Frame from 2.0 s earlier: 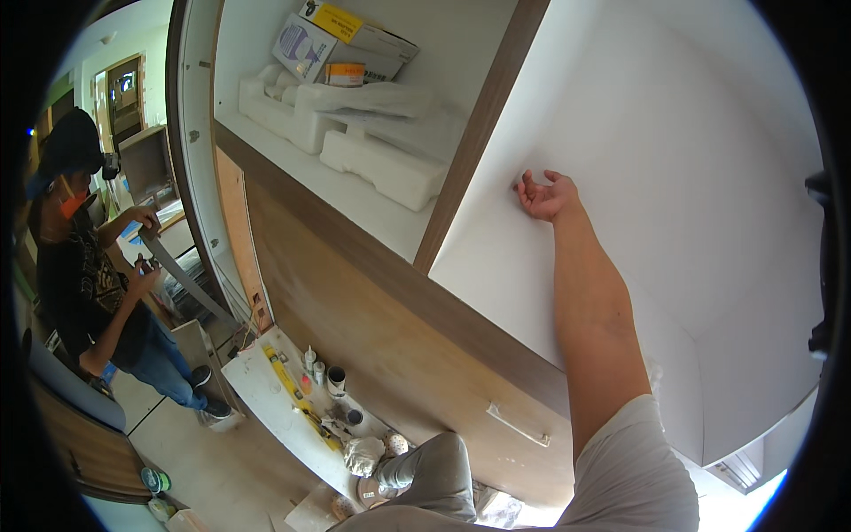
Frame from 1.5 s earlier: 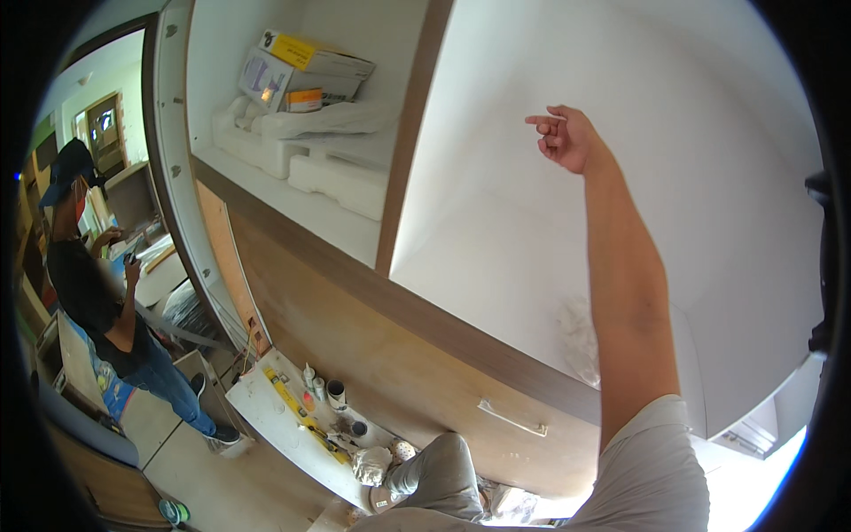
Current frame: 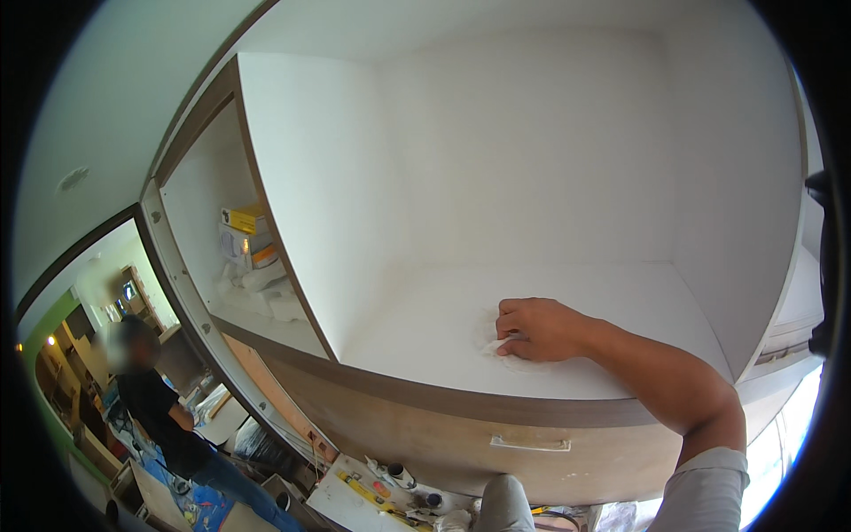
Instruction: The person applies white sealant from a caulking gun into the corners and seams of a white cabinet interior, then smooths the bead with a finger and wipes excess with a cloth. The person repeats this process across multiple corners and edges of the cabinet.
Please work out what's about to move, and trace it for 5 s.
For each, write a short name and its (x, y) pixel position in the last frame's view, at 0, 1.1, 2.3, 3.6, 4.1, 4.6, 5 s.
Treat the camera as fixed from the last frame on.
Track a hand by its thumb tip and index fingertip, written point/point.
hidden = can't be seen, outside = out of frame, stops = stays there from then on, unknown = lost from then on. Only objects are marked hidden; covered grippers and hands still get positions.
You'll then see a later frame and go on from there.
grey caulking gun with sealant cartridge: hidden (319, 476) (369, 479) (415, 472) (428, 466) (376, 486) (397, 484)
crumpled white cloth: (516, 346) (533, 334) stops
left hand: outside (164, 446)/(186, 401) (236, 429)/(265, 402) (339, 458)/(328, 424) (390, 463)/(353, 420) (382, 446)/(342, 423) (435, 477)/(388, 444)
right hand: (503, 351)/(510, 342) outside outside (493, 515)/(498, 531) (492, 509)/(499, 530) (483, 511)/(479, 504) (346, 484)/(325, 446)

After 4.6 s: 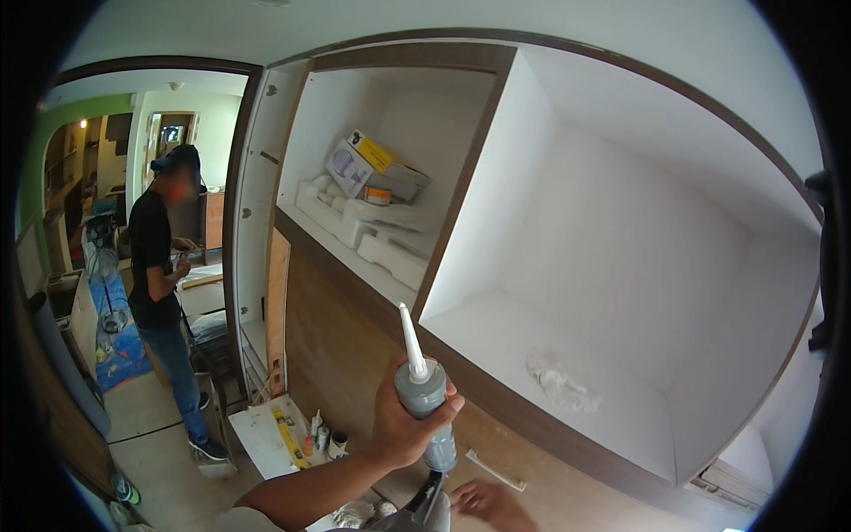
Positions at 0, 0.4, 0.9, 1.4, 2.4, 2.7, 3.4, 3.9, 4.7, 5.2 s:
grey caulking gun with sealant cartridge: (435, 436) (442, 443) (435, 440) (430, 416) (364, 345) (366, 344) (367, 329) stops
left hand: (463, 403)/(437, 371) (479, 447)/(455, 406) (471, 446)/(449, 406) (459, 420)/(441, 391) (387, 351)/(366, 318) (393, 353)/(365, 316) (389, 343)/(370, 311) (381, 343)/(369, 309) stops
right hand: (459, 502)/(452, 496) (459, 418)/(481, 378) (454, 394)/(459, 373) (472, 373)/(462, 347) (592, 155)/(578, 128) (592, 149)/(572, 123) (588, 144)/(569, 125) (606, 151)/(582, 127) (592, 147)/(571, 125) (587, 143)/(578, 132)

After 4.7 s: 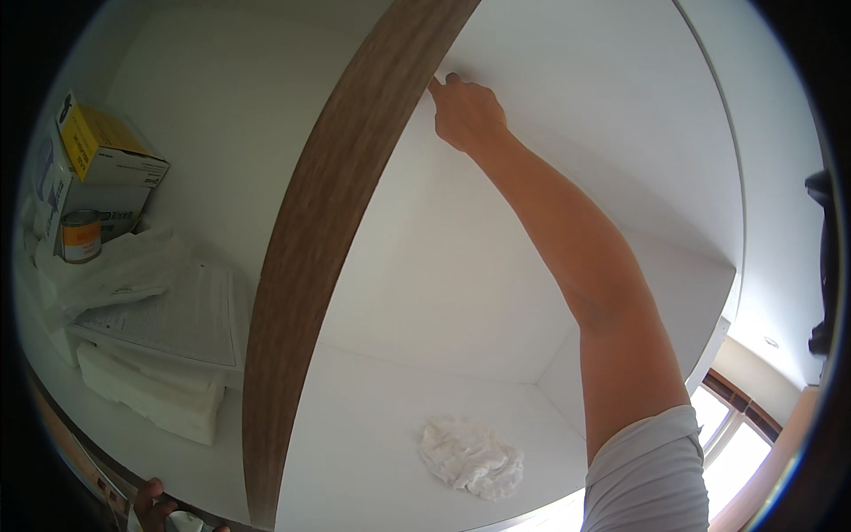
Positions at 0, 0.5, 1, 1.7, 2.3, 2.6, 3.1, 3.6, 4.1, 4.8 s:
grey caulking gun with sealant cartridge: (185, 524) (187, 524) (182, 526) (188, 529) outside (189, 531) outside hidden outside outside
crumpled white cloth: (471, 458) (471, 458) (471, 458) (471, 458) (471, 458) (471, 458) (471, 458) (483, 475) (491, 472) (491, 472)
left hand: (218, 526)/(167, 493) (220, 526)/(170, 497) (218, 525)/(171, 498) (218, 523)/(170, 494) (218, 525)/(168, 492) (217, 523)/(166, 495) outside unknown
right hand: (456, 110)/(427, 73) (446, 103)/(434, 85) (455, 107)/(427, 70) (522, 154)/(490, 110) (408, 108)/(416, 70) (408, 117)/(407, 76) (483, 483)/(464, 451) (508, 482)/(515, 476) outside outside

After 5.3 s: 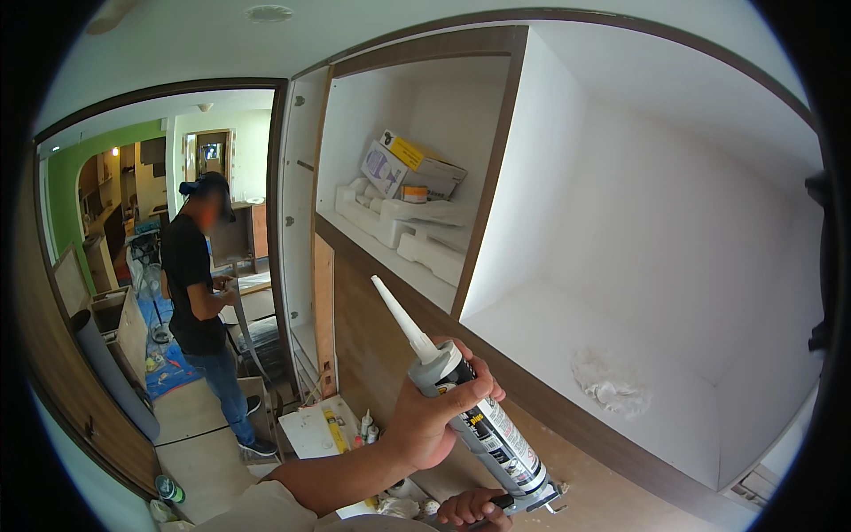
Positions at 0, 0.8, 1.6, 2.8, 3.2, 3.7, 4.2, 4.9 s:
grey caulking gun with sealant cartridge: (488, 432) (510, 429) (489, 451) (417, 466) (365, 473) hidden hidden hidden
left hand: (481, 388)/(467, 352) (531, 415)/(520, 353) (516, 471)/(506, 426) (426, 480)/(425, 447) (376, 488)/(367, 460) (354, 489)/(351, 473) (384, 454)/(380, 438) (400, 437)/(395, 422)
right hand: (487, 505)/(477, 516) (497, 502)/(484, 522) (526, 452)/(553, 421) (506, 454)/(485, 441) (617, 324)/(595, 300) (653, 153)/(664, 141) (652, 139)/(669, 126) (645, 133)/(674, 127)

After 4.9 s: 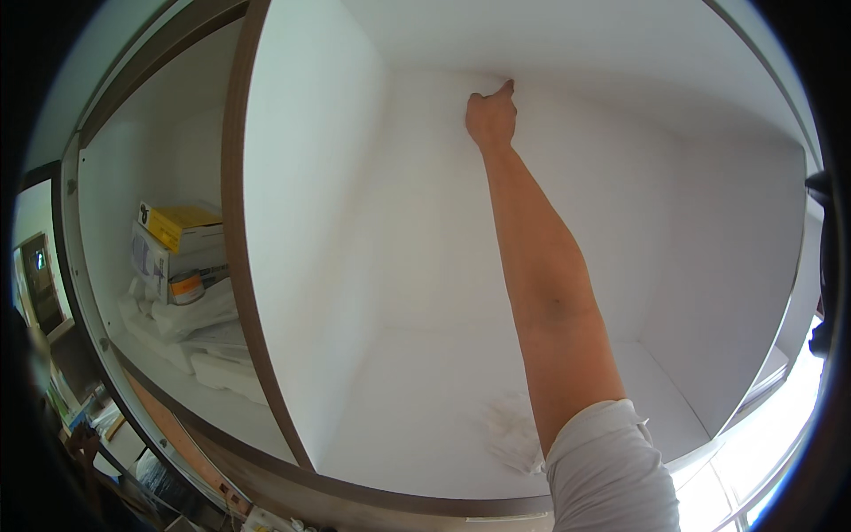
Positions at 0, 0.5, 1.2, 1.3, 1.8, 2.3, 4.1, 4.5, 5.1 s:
crumpled white cloth: (516, 434) (516, 434) (516, 434) (516, 434) (516, 434) (516, 434) (532, 434) (527, 408) (530, 390)
right hand: (480, 101)/(518, 87) (469, 93)/(519, 85) (440, 95)/(489, 79) (434, 98)/(481, 79) (446, 109)/(464, 80) (503, 104)/(529, 85) (551, 442)/(539, 428) (537, 406)/(550, 396) (540, 397)/(525, 373)

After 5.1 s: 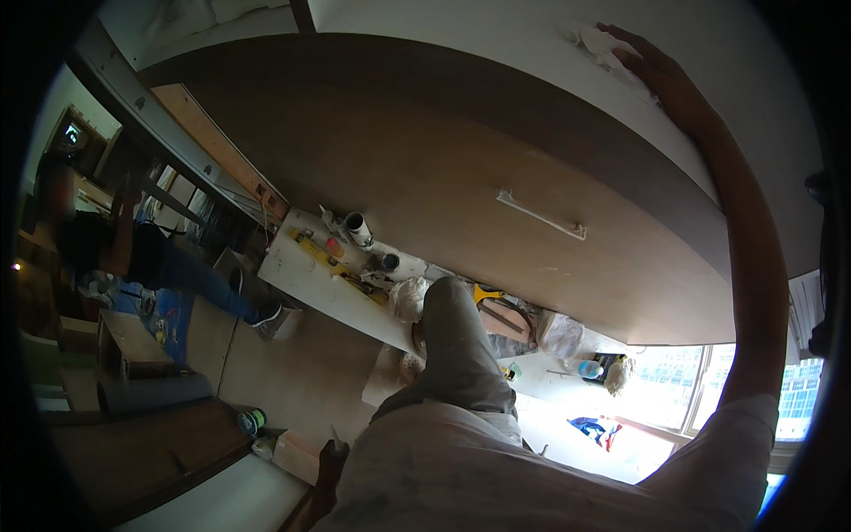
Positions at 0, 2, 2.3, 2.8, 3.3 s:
grey caulking gun with sealant cartridge: hidden (524, 132) (515, 95) (523, 86) (497, 116)
crumpled white cloth: (609, 56) (544, 62) (560, 67) (603, 91) (591, 55)
left hand: (347, 446)/(341, 448) outside outside (592, 10)/(561, 20) outside/(544, 2)
right hand: (621, 48)/(606, 29) (638, 59)/(643, 59) (648, 62)/(648, 59) (653, 64)/(659, 67) (642, 63)/(633, 58)

